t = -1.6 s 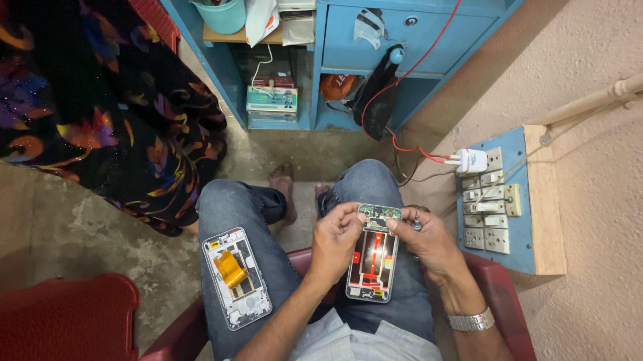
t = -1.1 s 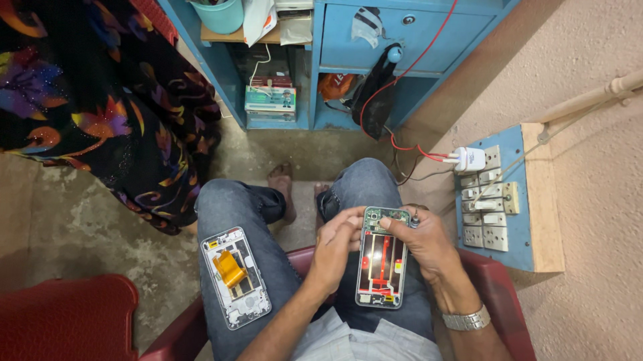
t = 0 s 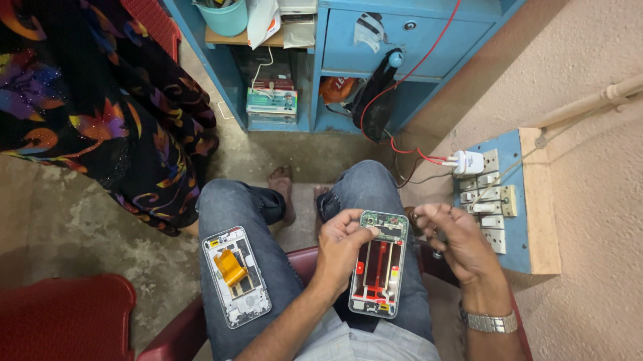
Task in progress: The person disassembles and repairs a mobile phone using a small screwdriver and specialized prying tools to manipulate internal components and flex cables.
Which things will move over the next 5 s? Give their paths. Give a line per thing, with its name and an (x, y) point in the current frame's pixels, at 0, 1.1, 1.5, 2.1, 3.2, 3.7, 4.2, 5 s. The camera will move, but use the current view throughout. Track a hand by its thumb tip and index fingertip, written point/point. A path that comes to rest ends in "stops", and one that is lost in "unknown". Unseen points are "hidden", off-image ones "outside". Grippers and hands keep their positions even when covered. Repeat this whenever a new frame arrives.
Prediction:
opened phone with green circuit board: (379, 265) (360, 242) (356, 223) (357, 236) (354, 262) stops
small silver screwdriver: (422, 225) (451, 42) outside outside (401, 236) stops
red plastic film strip: (379, 272) (360, 249) (357, 232) (358, 243) (354, 268) (355, 269) stops
left hand: (373, 231)/(374, 216) (352, 224)/(349, 210) (345, 215)/(342, 198) (347, 215)/(340, 194) (354, 232)/(356, 217) (354, 227)/(358, 218) (355, 229)/(361, 220) (354, 233)/(328, 193)
right hand: (430, 210)/(420, 213) (441, 53)/(447, 43) outside outside (388, 242)/(393, 224) (387, 246)/(390, 227) (390, 244)/(393, 225) (384, 236)/(387, 217)

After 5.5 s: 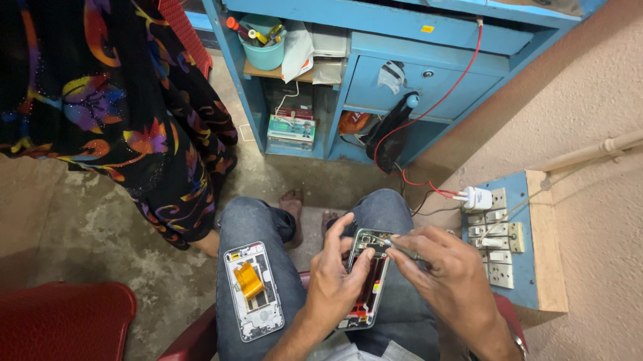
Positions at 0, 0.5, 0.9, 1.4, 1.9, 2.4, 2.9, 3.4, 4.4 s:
opened phone with green circuit board: (366, 280) (365, 280) (361, 272) (353, 256) (352, 254) (350, 252) (349, 258) (347, 258) (342, 252)
small silver screwdriver: (410, 254) (409, 256) (395, 248) (386, 238) (382, 233) (383, 232) (383, 231) (381, 234) (418, 55)
left hand: (369, 252)/(349, 215) (368, 253)/(357, 226) (362, 249)/(353, 224) (351, 239)/(343, 215) (350, 237)/(341, 211) (349, 234)/(340, 209) (348, 236)/(338, 212) (349, 236)/(338, 213) (336, 227)/(324, 203)
right hand: (393, 255)/(397, 237) (389, 257)/(394, 239) (385, 256)/(394, 235) (377, 242)/(381, 230) (370, 232)/(376, 220) (372, 233)/(377, 216) (371, 229)/(377, 211) (368, 233)/(378, 206) (412, 58)/(417, 51)

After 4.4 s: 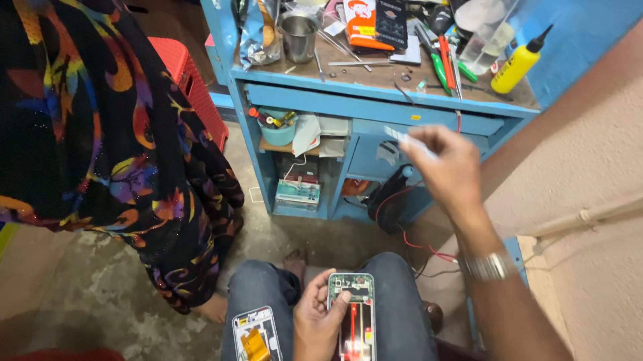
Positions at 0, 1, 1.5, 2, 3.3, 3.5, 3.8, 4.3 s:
opened phone with green circuit board: (353, 322) (358, 331) (365, 347) (365, 355) (365, 357) (367, 354) (362, 353) (361, 356)
small silver screwdriver: (412, 143) (410, 242) (423, 316) (421, 330) (411, 334) (416, 334) (430, 335) (426, 337)
red plastic film strip: (354, 330) (359, 339) (366, 355) outside outside outside outside outside
left hand: (346, 295)/(334, 271) (347, 298)/(336, 269) (365, 315)/(368, 302) (366, 319)/(372, 306) (369, 318)/(376, 314) (370, 320)/(376, 308) (366, 320)/(342, 276) (364, 315)/(358, 302)
right hand: (407, 146)/(411, 139) (411, 253)/(414, 238) (417, 322)/(418, 305) (411, 335)/(415, 318) (403, 338)/(402, 322) (408, 339)/(407, 323) (423, 340)/(425, 322) (418, 342)/(420, 323)

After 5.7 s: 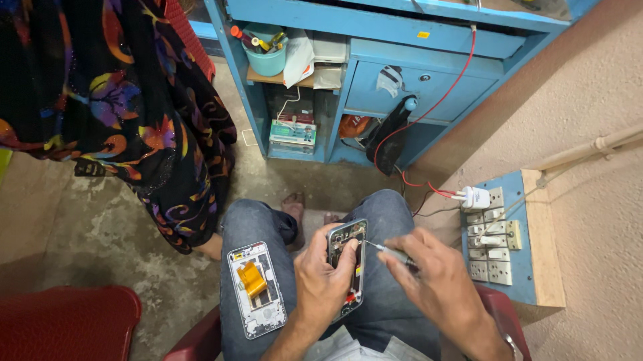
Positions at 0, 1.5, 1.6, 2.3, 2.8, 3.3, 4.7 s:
small silver screwdriver: (395, 255) (385, 246) (386, 248) (386, 244) (386, 244) (386, 246) (385, 230)
right hand: (384, 258)/(392, 243) (375, 248)/(382, 234) (376, 246)/(384, 230) (374, 247)/(382, 228) (374, 243)/(380, 226) (375, 245)/(382, 225) (371, 241)/(373, 236)

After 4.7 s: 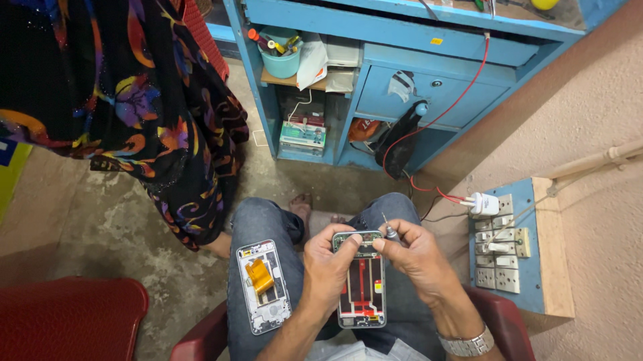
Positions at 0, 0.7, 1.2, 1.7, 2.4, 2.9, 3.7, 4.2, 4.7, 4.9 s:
opened phone with green circuit board: (360, 280) (375, 284) (380, 285) (379, 283) (371, 282) (373, 278) (378, 279) (365, 255) (342, 244) (340, 245)
small silver screwdriver: (392, 233) (401, 233) (409, 230) (412, 230) (415, 234) (411, 232) (414, 229) (428, 195) outside hidden
red plastic film strip: (362, 287) (376, 290) (380, 289) (380, 288) (373, 288) (374, 285) (379, 285) (366, 261) (345, 249) (342, 251)
left hand: (358, 237)/(360, 237) (351, 236)/(362, 239) (345, 240)/(358, 227) (352, 252)/(353, 222) (355, 251)/(353, 219) (354, 249)/(353, 217) (359, 247)/(355, 215) (357, 244)/(347, 209) (332, 248)/(324, 215) (330, 247)/(321, 214)
right hand: (377, 242)/(379, 238) (389, 237)/(386, 240) (392, 236)/(395, 240) (393, 238)/(396, 239) (393, 242)/(396, 242) (391, 237)/(394, 237) (395, 235)/(399, 236) (422, 191)/(411, 185) outside outside

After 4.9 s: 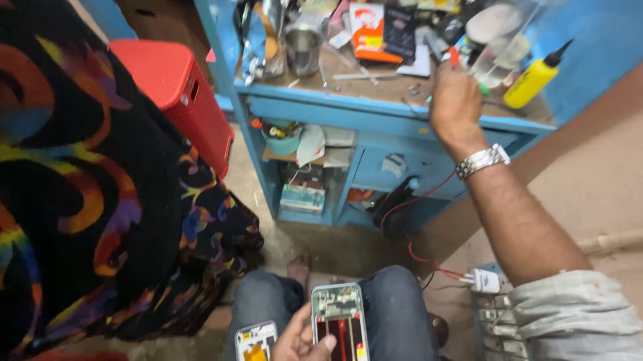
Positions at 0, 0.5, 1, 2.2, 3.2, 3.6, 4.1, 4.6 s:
opened phone with green circuit board: (341, 334) (360, 323) (381, 336) (390, 350) (394, 347) (391, 340) (401, 344) (394, 356)
red plastic film strip: (343, 341) (364, 325) (383, 344) (454, 315) (490, 63) (450, 52) hidden hidden
left hand: (330, 338)/(320, 297) (351, 317)/(343, 275) (367, 323)/(366, 288) (378, 338)/(378, 308) (387, 341)/(375, 307) (379, 340)/(371, 316) (388, 343)/(375, 330) outside
right hand: (447, 77)/(446, 75) (409, 264)/(408, 254) outside (493, 314)/(482, 309) (511, 68)/(513, 64) (478, 67)/(463, 48) (423, 280)/(423, 263) (388, 356)/(381, 342)

